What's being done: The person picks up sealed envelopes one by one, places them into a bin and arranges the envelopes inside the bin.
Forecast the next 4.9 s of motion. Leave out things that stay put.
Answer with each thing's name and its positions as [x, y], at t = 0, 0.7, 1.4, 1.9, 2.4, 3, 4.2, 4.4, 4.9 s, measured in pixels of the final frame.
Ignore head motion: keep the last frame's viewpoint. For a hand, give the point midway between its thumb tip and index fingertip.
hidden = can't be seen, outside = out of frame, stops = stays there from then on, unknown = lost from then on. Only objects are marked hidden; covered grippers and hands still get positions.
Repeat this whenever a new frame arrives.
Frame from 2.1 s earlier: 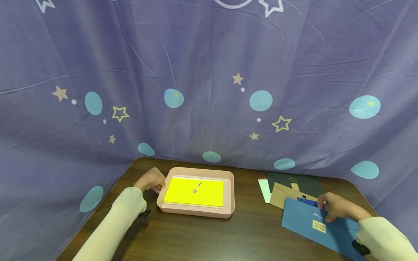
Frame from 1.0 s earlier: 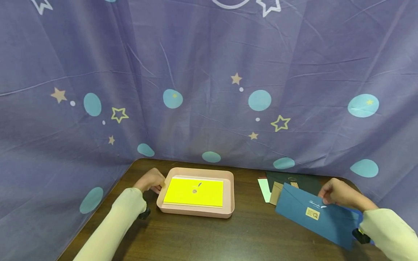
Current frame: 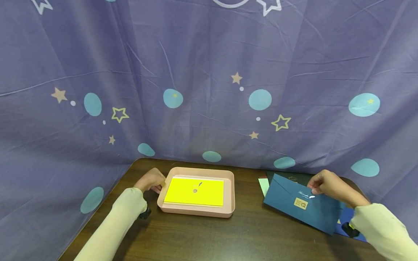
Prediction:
teal blue envelope: [302, 204] [291, 188] [272, 170] [254, 164] [236, 160] [216, 168] [203, 186] [203, 188] [203, 192]
right hand: [305, 192] [299, 180] [282, 166] [264, 159] [246, 155] [225, 161] [207, 175] [206, 177] [204, 180]

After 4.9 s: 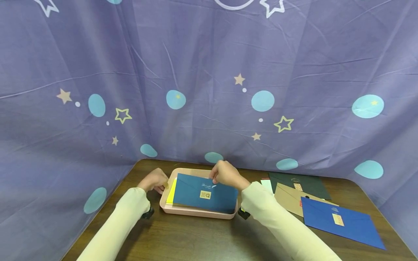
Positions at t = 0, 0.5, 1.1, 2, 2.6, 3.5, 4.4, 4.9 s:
teal blue envelope: [205, 193] [206, 194] [206, 195] [206, 195] [204, 201] stops
right hand: [207, 181] [206, 182] [206, 181] [207, 181] [207, 182] [229, 172] [306, 171] unknown

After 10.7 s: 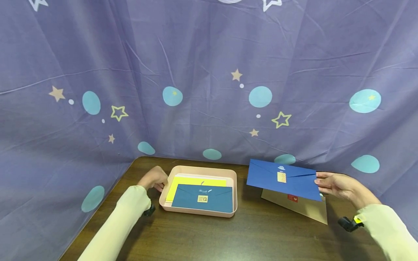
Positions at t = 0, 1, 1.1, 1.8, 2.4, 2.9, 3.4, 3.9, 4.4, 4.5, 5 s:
royal blue envelope: [283, 179] [256, 174] [253, 174] [237, 173] [229, 175] [224, 177] [220, 179] [216, 179] [211, 180] [210, 180] [207, 180]
right hand: [309, 180] [284, 171] [280, 170] [264, 169] [254, 169] [247, 170] [242, 172] [237, 172] [232, 172] [231, 172] [228, 172]

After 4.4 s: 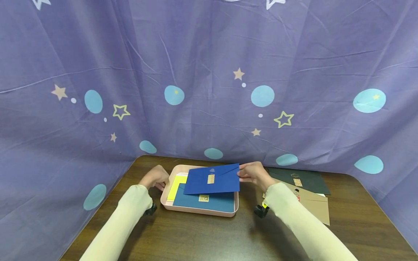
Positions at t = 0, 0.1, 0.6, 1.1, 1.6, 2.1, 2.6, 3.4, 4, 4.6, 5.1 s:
royal blue envelope: [212, 179] [211, 179] [209, 179] [205, 181] [203, 183] [202, 184] [199, 187] stops
right hand: [234, 172] [232, 171] [229, 172] [227, 174] [224, 177] [224, 178] [223, 179] [223, 180] [231, 172] [270, 176] [291, 183]

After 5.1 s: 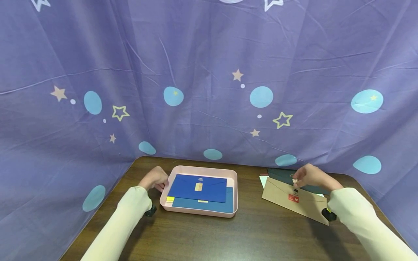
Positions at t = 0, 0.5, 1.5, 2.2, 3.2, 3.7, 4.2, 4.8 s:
right hand: [290, 183] [301, 189] [312, 199] [311, 200] [310, 201] [312, 202] [315, 204] [315, 200]

